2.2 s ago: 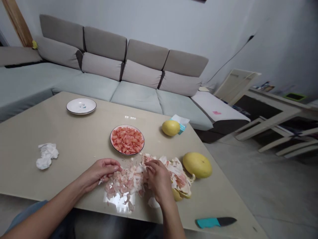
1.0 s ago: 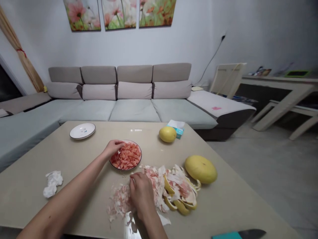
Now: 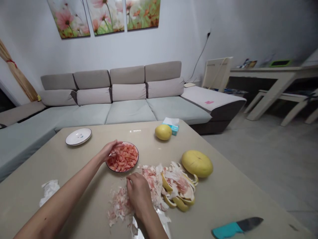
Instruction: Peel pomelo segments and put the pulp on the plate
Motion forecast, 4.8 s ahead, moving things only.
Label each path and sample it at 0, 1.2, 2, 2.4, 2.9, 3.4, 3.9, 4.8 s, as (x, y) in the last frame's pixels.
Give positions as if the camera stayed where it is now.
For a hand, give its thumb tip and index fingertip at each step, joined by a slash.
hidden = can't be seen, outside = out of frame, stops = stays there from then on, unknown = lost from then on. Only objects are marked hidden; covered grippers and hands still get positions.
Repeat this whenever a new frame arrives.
pink pomelo segment: hidden (102, 193) (109, 192) (104, 193) (105, 184) (110, 187) (111, 190) (112, 194)
left hand: (119, 141)/(123, 143) (100, 179)/(106, 172) (112, 193)/(114, 188) (109, 193)/(110, 190) (105, 184)/(106, 181) (110, 187)/(110, 184) (111, 188)/(111, 187) (111, 190)/(116, 187)
right hand: (132, 180)/(126, 181) (107, 197)/(104, 199) (116, 192)/(113, 196) (128, 179)/(128, 181) (123, 186)/(121, 187) (113, 191)/(111, 191) (114, 191)/(114, 195) (119, 192)/(121, 193)

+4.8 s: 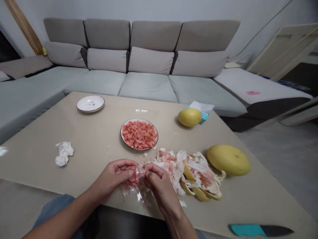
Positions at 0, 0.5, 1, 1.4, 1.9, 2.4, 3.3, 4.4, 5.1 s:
pink pomelo segment: (135, 174) (133, 168) (134, 172) (135, 174) (135, 171) (134, 174) (135, 172) (133, 167) (134, 171)
left hand: (136, 171)/(138, 167) (136, 170)/(135, 162) (137, 172)/(135, 167) (135, 173)/(135, 165) (136, 175)/(133, 167) (137, 173)/(135, 168) (139, 175)/(137, 166) (136, 170)/(134, 157) (137, 178)/(137, 164)
right hand: (144, 173)/(144, 175) (136, 170)/(134, 164) (137, 169)/(135, 172) (139, 171)/(138, 173) (137, 172)/(136, 169) (137, 170)/(137, 174) (138, 170)/(135, 172) (138, 171)/(137, 169) (141, 175)/(136, 166)

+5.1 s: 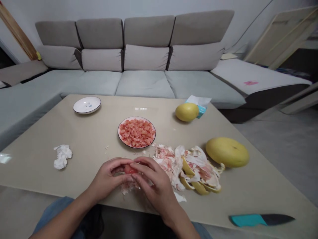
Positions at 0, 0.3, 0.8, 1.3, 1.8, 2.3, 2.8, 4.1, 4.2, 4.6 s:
pink pomelo segment: (130, 169) (129, 172) (130, 170) (126, 163) (122, 157) (126, 161) (125, 161) (126, 159) (125, 159) (125, 163)
left hand: (133, 176)/(134, 162) (132, 179)/(134, 165) (132, 174)/(133, 168) (129, 164)/(128, 158) (124, 160)/(122, 153) (128, 165)/(127, 158) (129, 165)/(127, 158) (126, 161)/(123, 154) (125, 161)/(123, 155) (124, 164)/(124, 155)
right hand: (137, 173)/(131, 164) (134, 177)/(130, 171) (134, 173)/(131, 173) (139, 152)/(137, 150) (130, 159)/(132, 154) (129, 164)/(128, 161) (126, 164)/(127, 162) (129, 160)/(129, 156) (130, 160)/(129, 156) (132, 164)/(130, 159)

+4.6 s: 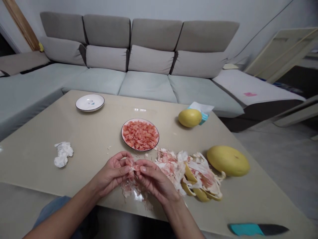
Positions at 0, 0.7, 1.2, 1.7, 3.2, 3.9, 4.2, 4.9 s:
pink pomelo segment: (133, 167) (133, 166) (133, 168) (133, 169) (131, 170) (144, 159) (143, 159) (136, 169)
left hand: (131, 168)/(131, 158) (136, 168)/(130, 166) (135, 167)/(133, 170) (133, 171)/(133, 174) (130, 169)/(130, 175) (131, 174)/(132, 177) (131, 163)/(133, 161) (135, 169)/(133, 167)
right hand: (140, 169)/(137, 163) (137, 167)/(135, 163) (136, 167)/(134, 165) (134, 169)/(134, 168) (133, 166)/(133, 162) (147, 160)/(145, 154) (148, 159)/(144, 154) (134, 170)/(136, 167)

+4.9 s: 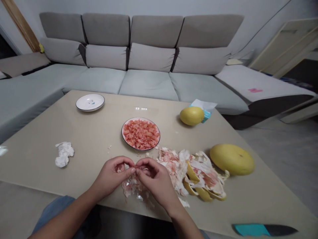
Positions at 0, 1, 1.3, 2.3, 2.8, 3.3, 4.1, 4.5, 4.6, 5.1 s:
pink pomelo segment: (136, 169) (145, 126) hidden hidden hidden hidden hidden hidden hidden hidden
left hand: (135, 168)/(133, 166) (145, 125)/(145, 125) (135, 125)/(139, 130) (138, 171)/(135, 157) (133, 172)/(140, 160) (134, 164)/(134, 163) (136, 167)/(132, 160) (136, 169)/(135, 162) (137, 169)/(135, 162) (135, 167)/(133, 163)
right hand: (134, 169)/(136, 166) (153, 131)/(148, 126) (151, 135)/(146, 132) (137, 170)/(139, 170) (138, 168)/(135, 170) (140, 167)/(136, 169) (143, 166)/(139, 171) (139, 168)/(137, 171) (139, 168)/(138, 172) (139, 169)/(139, 174)

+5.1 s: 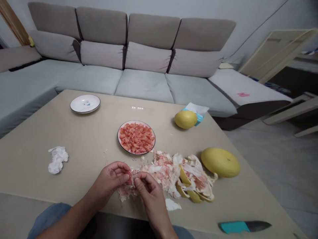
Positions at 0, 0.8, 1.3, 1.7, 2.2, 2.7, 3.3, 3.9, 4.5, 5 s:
pink pomelo segment with membrane: (132, 177) (133, 179) (132, 180) (133, 179) (135, 177) (135, 178) (136, 179) (131, 176) (144, 148) hidden
left hand: (131, 175)/(129, 171) (130, 177)/(128, 171) (127, 177)/(128, 170) (128, 170)/(130, 175) (132, 176)/(128, 180) (127, 167)/(131, 169) (124, 163)/(133, 167) (129, 166)/(136, 170) (123, 161)/(129, 162) (122, 163)/(130, 161)
right hand: (135, 178)/(134, 182) (137, 180)/(134, 184) (138, 182)/(133, 185) (138, 177)/(136, 179) (141, 174)/(139, 180) (142, 174)/(141, 176) (141, 175)/(140, 179) (134, 176)/(132, 170) (145, 149)/(141, 147) (125, 177)/(120, 169)

